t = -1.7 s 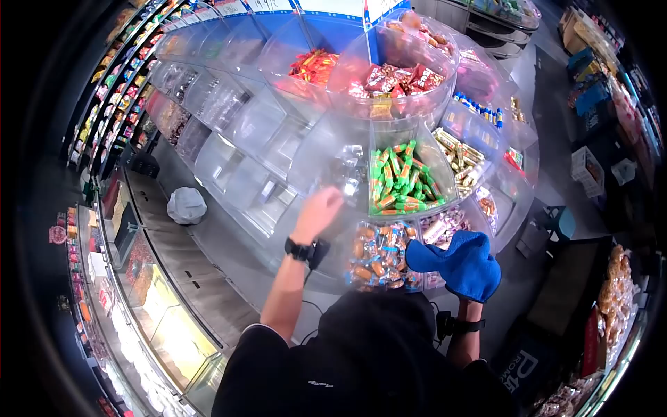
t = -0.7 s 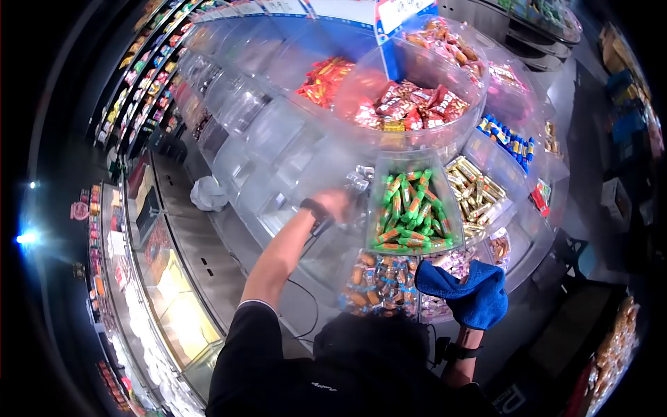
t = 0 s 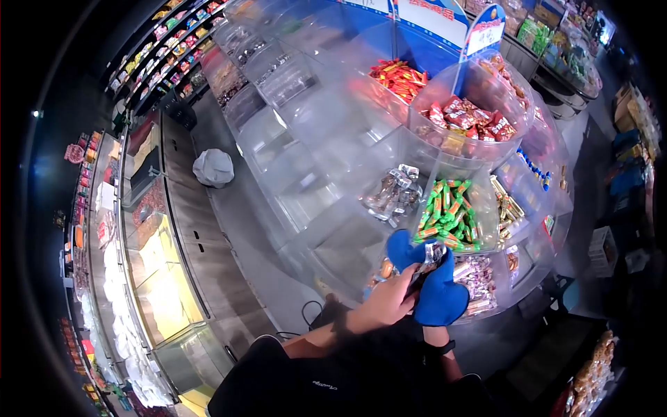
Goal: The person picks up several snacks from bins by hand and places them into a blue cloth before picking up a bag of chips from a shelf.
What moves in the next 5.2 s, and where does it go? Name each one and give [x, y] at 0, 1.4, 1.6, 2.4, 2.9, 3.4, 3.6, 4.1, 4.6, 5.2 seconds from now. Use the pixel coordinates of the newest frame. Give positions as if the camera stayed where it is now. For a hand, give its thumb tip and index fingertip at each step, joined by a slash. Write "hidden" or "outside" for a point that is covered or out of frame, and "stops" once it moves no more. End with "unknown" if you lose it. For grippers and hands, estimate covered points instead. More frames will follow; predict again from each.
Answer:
blue cloth: [438, 292] [261, 278] [256, 265] [267, 264] [381, 224] [348, 185] [290, 164] [234, 115] [220, 103] [214, 108]
long clear packet of brown snack: [425, 265] [250, 255] [245, 251] [254, 237] hidden hidden hidden hidden hidden hidden
left hand: [418, 294]/[416, 263] [237, 277]/[239, 271] [233, 276]/[234, 270] [228, 257]/[234, 246] [212, 205]/[218, 189] [217, 171]/[222, 161] [224, 150]/[229, 142] [242, 84]/[247, 80] [268, 66]/[276, 61] [274, 65]/[270, 70]
right hand: [414, 271]/[445, 245] [246, 268]/[264, 247] [245, 264]/[261, 243] [264, 249]/[279, 230] [380, 242]/[397, 230] [342, 199]/[360, 190] [281, 173]/[297, 164] [241, 106]/[247, 102] [221, 94]/[228, 91] [215, 103]/[223, 102]

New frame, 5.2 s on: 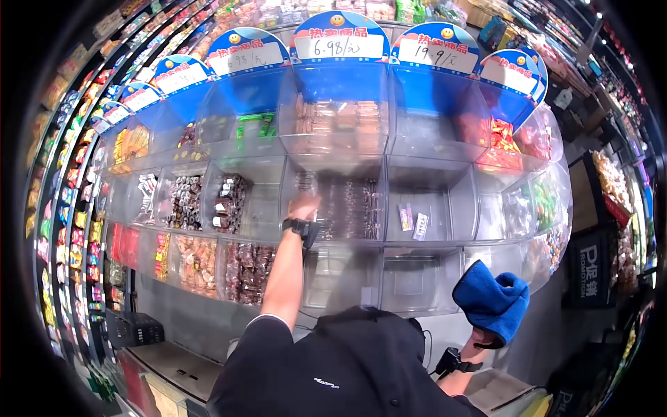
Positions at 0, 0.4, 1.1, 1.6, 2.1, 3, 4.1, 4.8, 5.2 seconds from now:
blue cloth: [492, 301] [444, 279] [442, 285] [434, 287] [378, 309] [355, 298] [378, 278] [373, 295] [283, 304]
small flat silver-edged snack packet: hidden [383, 252] [426, 285] [421, 286] [362, 299] [298, 238] [295, 217] [295, 217] hidden
left hand: [319, 197]/[313, 208] [382, 273]/[379, 264] [419, 296]/[413, 288] [417, 295]/[413, 283] [354, 309]/[358, 304] [297, 240]/[301, 237] [276, 294]/[274, 281] [273, 288]/[272, 280] [232, 272]/[232, 265]
right hand: [514, 290]/[509, 281] [430, 271]/[429, 257] [424, 283]/[423, 279] [421, 290]/[420, 285] [367, 296]/[374, 295] [347, 288]/[354, 286] [366, 275]/[369, 266] [361, 291]/[369, 282] [270, 303]/[272, 288]

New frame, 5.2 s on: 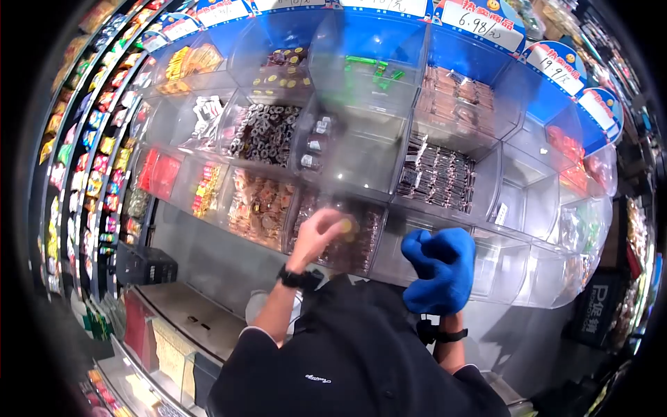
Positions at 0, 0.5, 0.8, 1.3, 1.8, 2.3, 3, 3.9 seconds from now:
blue cloth: [441, 270] [325, 250] [322, 253] [302, 260] [321, 264] [324, 274] [374, 269] [402, 256]
dark wrapped snack with yellow sticker: [344, 225] [301, 240] [301, 243] [301, 244] [301, 244] [306, 254] [324, 257] [381, 245]
left hand: [341, 224]/[340, 216] [292, 262]/[301, 229] [290, 262]/[294, 231] [271, 254]/[291, 231] [285, 256]/[290, 239] [300, 264]/[315, 260] [321, 259]/[321, 261] [380, 253]/[389, 230]
right hand: [418, 268]/[432, 251] [302, 246]/[309, 227] [303, 252]/[312, 233] [296, 253]/[306, 229] [304, 260]/[316, 235] [310, 263]/[315, 249] [357, 258]/[363, 244] [385, 251]/[387, 231]

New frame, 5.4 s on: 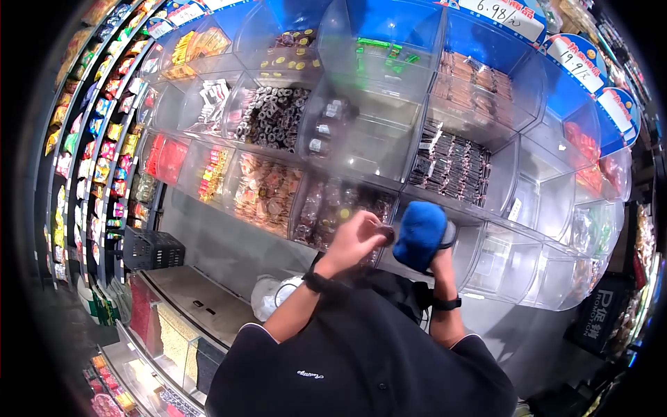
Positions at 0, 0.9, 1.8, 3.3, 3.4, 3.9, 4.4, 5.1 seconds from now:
blue cloth: [421, 236] [477, 255] [472, 254] [274, 212] [244, 202] [256, 193] [334, 236] [350, 230]
dark wrapped snack with yellow sticker: [385, 235] [379, 214] hidden hidden hidden hidden hidden hidden
dark wrapped snack with yellow sticker: hidden hidden hidden [258, 214] [260, 211] [269, 196] [276, 185] [281, 193]
left hand: [384, 238]/[377, 221] [380, 234]/[386, 217] [373, 231]/[366, 218] [264, 204]/[270, 191] [263, 197]/[268, 187] [267, 181]/[276, 177] [278, 179]/[284, 176] [282, 197]/[289, 179]
right hand: [417, 231]/[419, 218] [461, 250]/[474, 238] [457, 246]/[469, 236] [256, 215]/[256, 194] [236, 206]/[235, 186] [240, 205]/[259, 181] [333, 230]/[348, 217] [348, 226]/[355, 214]

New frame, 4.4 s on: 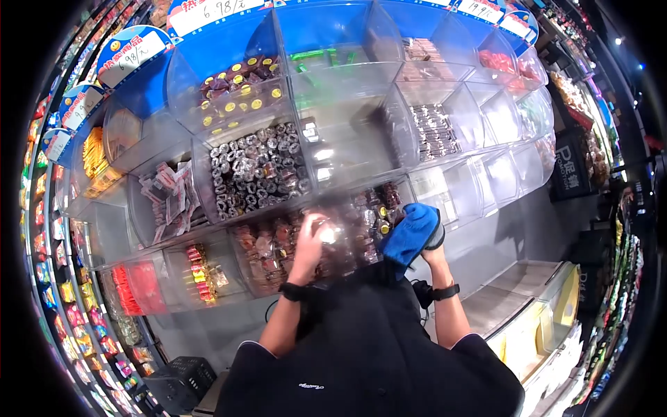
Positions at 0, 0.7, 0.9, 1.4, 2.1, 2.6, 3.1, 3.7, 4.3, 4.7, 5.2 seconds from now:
blue cloth: [412, 236] [405, 225] [408, 226] [433, 221] [444, 226] [465, 230] [466, 220] [477, 184] [471, 175] [480, 175] [480, 189]
dark wrapped snack with yellow sticker: [326, 231] [355, 232] [368, 223] [404, 222] [420, 238] [431, 226] [441, 220] [388, 207] hidden hidden hidden
dark snack roll with white label: [324, 173] [324, 173] [324, 173] [324, 173] [324, 173] [324, 173] [324, 173] [324, 173] [324, 173] [349, 166] [396, 154]
left hand: [326, 225]/[327, 218] [362, 234]/[349, 216] [377, 232]/[365, 209] [404, 240]/[397, 213] [414, 241]/[422, 226] [436, 243]/[429, 218] [438, 231]/[428, 199] [398, 213]/[384, 206] [372, 172]/[366, 171] [331, 152]/[333, 142] [413, 164]/[400, 128]
right hand: [406, 232]/[411, 214] [402, 223]/[399, 210] [405, 224]/[403, 212] [414, 236]/[414, 210] [426, 237]/[427, 218] [440, 240]/[444, 212] [444, 237]/[441, 201] [461, 197]/[463, 183] [458, 187]/[464, 178] [467, 183]/[470, 175] [464, 198]/[471, 188]

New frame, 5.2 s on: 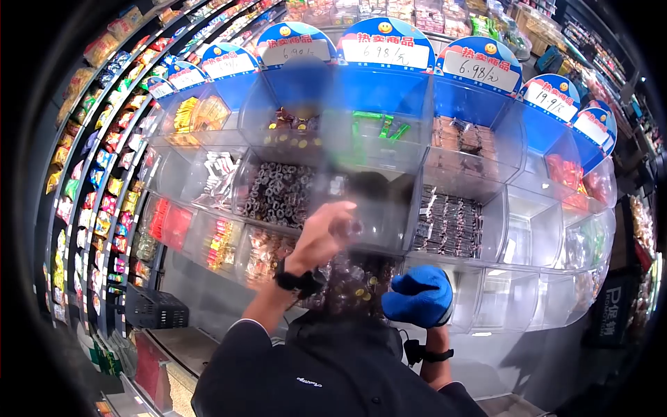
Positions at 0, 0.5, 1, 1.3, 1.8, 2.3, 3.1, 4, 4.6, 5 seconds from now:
blue cloth: [420, 296] [297, 296] [250, 287] [238, 283] [252, 282] [340, 300] [372, 273] [316, 281] [245, 279] [202, 246]
dark snack roll with white label: [347, 226] [293, 290] [243, 283] [245, 279] [250, 272] [317, 217] [328, 222] [328, 222] [328, 222] hidden
small dark wrapped candy roll: hidden hidden hidden hidden hidden hidden hidden hidden [263, 201] [203, 239]
left hand: [356, 240]/[352, 205] [279, 277]/[280, 263] [227, 277]/[225, 268] [229, 274]/[232, 264] [241, 272]/[240, 256] [315, 226]/[310, 212] [319, 213]/[324, 208] [283, 224]/[280, 220] [265, 209]/[266, 199] [205, 245]/[205, 235]
right hand: [398, 296]/[408, 290] [272, 297]/[282, 266] [230, 276]/[241, 256] [226, 283]/[239, 263] [246, 277]/[255, 262] [339, 296]/[350, 285] [361, 261]/[373, 255] [313, 278]/[329, 269] [243, 271]/[258, 265] [199, 240]/[209, 228]

